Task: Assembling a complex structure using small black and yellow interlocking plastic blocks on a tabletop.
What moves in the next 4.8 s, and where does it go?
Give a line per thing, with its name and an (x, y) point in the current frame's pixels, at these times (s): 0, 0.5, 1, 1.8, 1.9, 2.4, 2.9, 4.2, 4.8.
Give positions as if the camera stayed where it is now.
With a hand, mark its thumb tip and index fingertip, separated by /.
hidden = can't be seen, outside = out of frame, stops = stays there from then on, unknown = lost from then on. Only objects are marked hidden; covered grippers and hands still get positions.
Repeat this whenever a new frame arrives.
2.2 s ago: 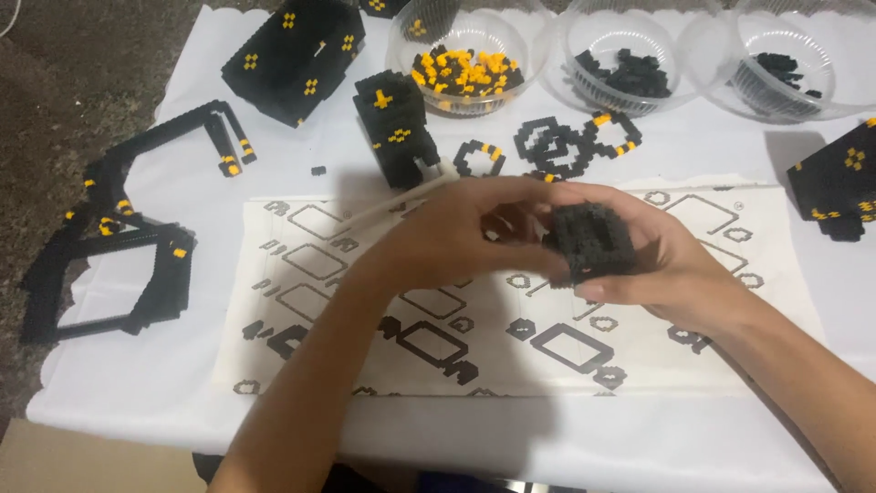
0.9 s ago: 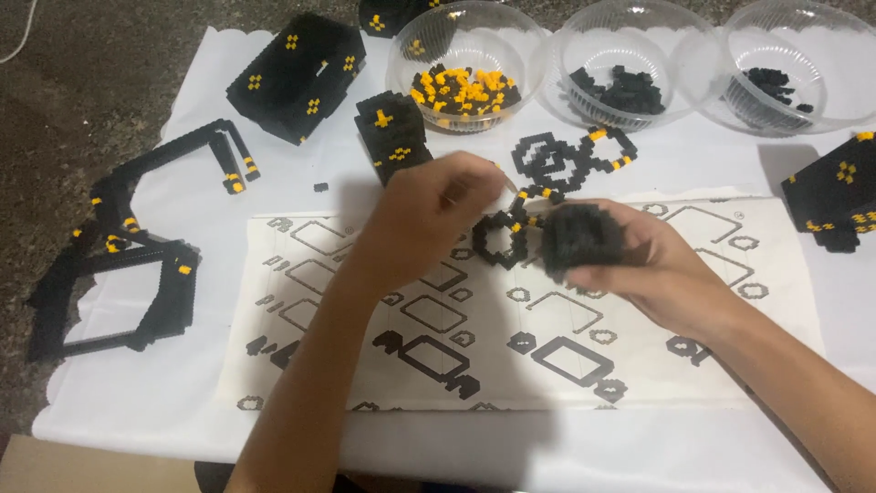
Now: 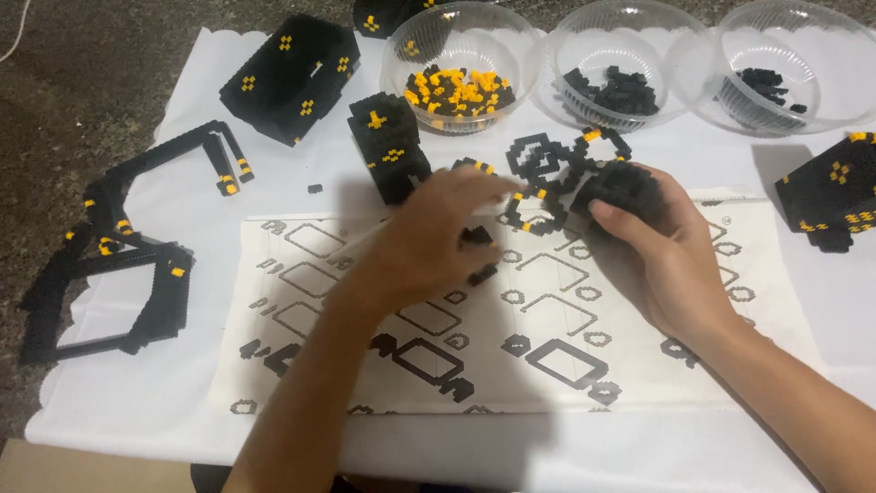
black hollow block assembly: (616, 200) (614, 197) (606, 198) (596, 206) (597, 204) (595, 211) (569, 234) (552, 252) (551, 252)
black block ring with one yellow spot: (475, 255) (475, 255) (475, 255) (422, 239) (411, 239) (410, 253) (415, 235) (477, 185) (490, 181)
black block ring with several yellow marks: (534, 210) (534, 210) (507, 220) (504, 228) stops
left hand: (499, 253)/(522, 187) (502, 221)/(522, 188) (513, 217)/(517, 182) (428, 249)/(454, 199) (425, 243)/(440, 201) (405, 280)/(445, 233) (433, 220)/(445, 197) (498, 167)/(505, 158) (501, 180)/(501, 162)
right hand: (601, 210)/(613, 182) (597, 204)/(602, 174) (591, 211)/(599, 178) (579, 226)/(583, 179) (580, 224)/(586, 179) (577, 230)/(586, 180) (550, 272)/(552, 202) (548, 293)/(538, 217) (549, 293)/(536, 218)

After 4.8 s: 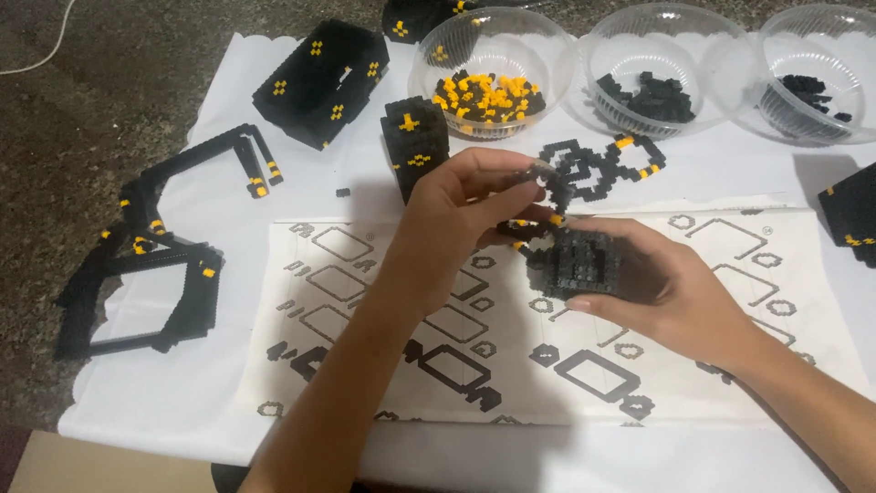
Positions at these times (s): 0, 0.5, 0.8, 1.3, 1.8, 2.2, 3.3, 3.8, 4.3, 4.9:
black block ring with one yellow spot: (539, 196) (564, 212) (573, 219) (581, 217) (593, 214) (596, 209) (602, 217) (605, 213) (606, 208) (583, 185)
left hand: (533, 189)/(532, 171) (560, 215)/(567, 180) (545, 213)/(567, 173) (551, 221)/(567, 177) (563, 225)/(577, 177) (569, 237)/(582, 172) (569, 250)/(592, 182) (568, 253)/(590, 172) (577, 244)/(581, 167) (560, 219)/(564, 149)
right hand: (578, 306)/(565, 228) (575, 302)/(567, 229) (580, 300)/(579, 215) (585, 289)/(599, 205) (603, 257)/(602, 242) (608, 252)/(599, 246) (619, 254)/(606, 247) (623, 257)/(609, 246) (625, 251)/(616, 246) (576, 304)/(594, 270)

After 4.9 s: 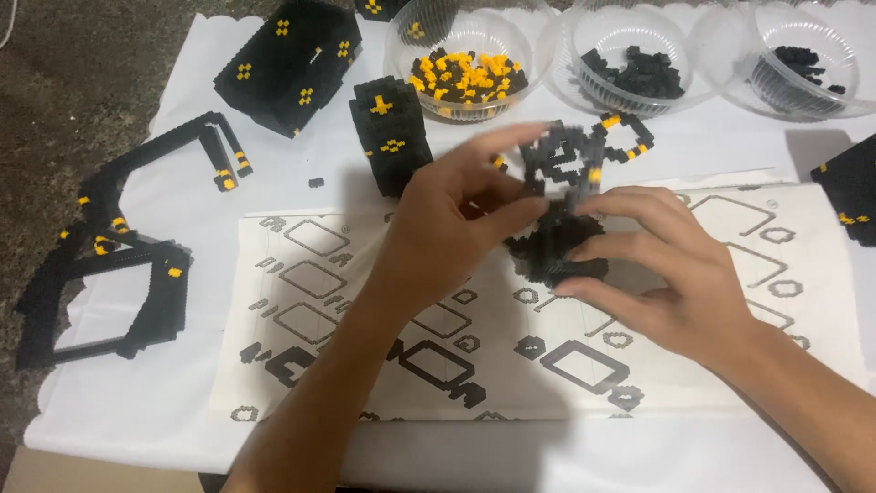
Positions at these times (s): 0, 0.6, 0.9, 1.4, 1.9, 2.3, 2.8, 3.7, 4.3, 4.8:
black block ring with one yellow spot: (564, 167) (584, 226) (575, 218) (579, 201) (570, 225) stops
left hand: (540, 205)/(543, 129) (561, 246)/(566, 218) (577, 251)/(574, 194) (555, 229)/(556, 165) (539, 240)/(553, 184) (545, 240)/(555, 189) (540, 229)/(551, 184) (535, 229)/(544, 190) (526, 226)/(542, 192) (534, 236)/(546, 190)
right hand: (560, 294)/(578, 258) (598, 236)/(590, 206) (590, 228)/(595, 189) (596, 239)/(607, 183) (571, 281)/(580, 209) (578, 270)/(581, 197) (574, 270)/(595, 165) (566, 276)/(557, 195) (573, 280)/(558, 196) (557, 290)/(578, 193)

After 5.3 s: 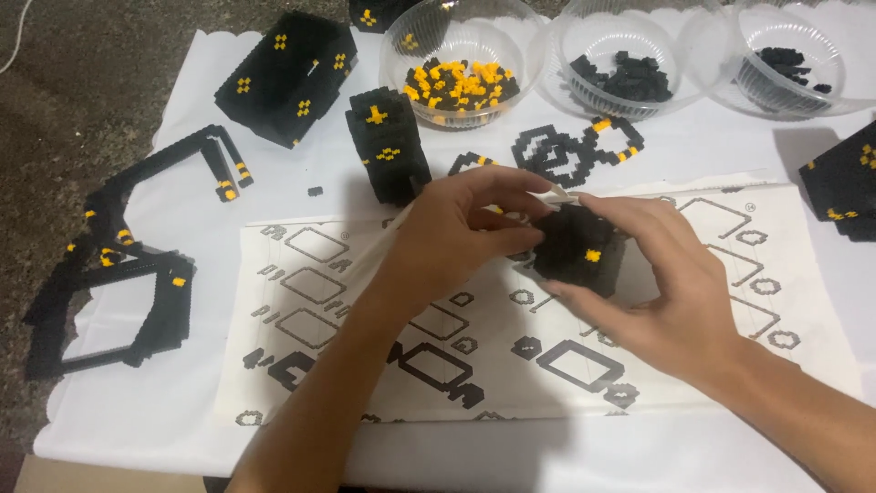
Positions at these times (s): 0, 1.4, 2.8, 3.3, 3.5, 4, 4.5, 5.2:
black block ring with one yellow spot: (571, 240) (584, 227) (575, 230) stops
left hand: (536, 239)/(551, 191) (455, 225)/(426, 257) (536, 245)/(547, 246) (525, 238)/(533, 245) (526, 236)/(533, 243) (527, 242)/(535, 248) (535, 250)/(544, 240) (541, 246)/(532, 257)
right hand: (552, 287)/(585, 204) (575, 277)/(574, 199) (571, 276)/(566, 201) (574, 270)/(566, 199) (575, 269)/(567, 198) (577, 270)/(565, 195) (578, 278)/(559, 198) (577, 273)/(559, 204)

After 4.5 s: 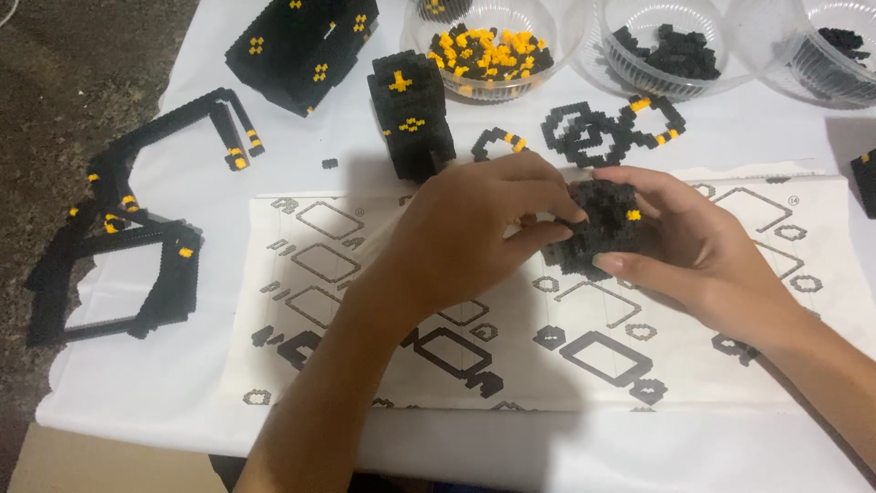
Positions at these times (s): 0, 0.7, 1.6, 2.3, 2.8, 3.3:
black hollow block assembly: (597, 227) (597, 227) (598, 226) (603, 229) (615, 224) (609, 230)
black block ring with one yellow spot: (605, 210) (604, 211) (605, 210) (611, 211) (625, 208) (619, 213)
left hand: (564, 230)/(575, 219) (572, 225)/(560, 237) (570, 224)/(561, 224) (570, 230)/(567, 227) (492, 237)/(494, 192) (415, 271)/(384, 214)
right hand: (606, 262)/(591, 176) (605, 256)/(589, 183) (606, 257)/(589, 173) (618, 249)/(603, 164) (618, 249)/(603, 196) (613, 268)/(618, 172)

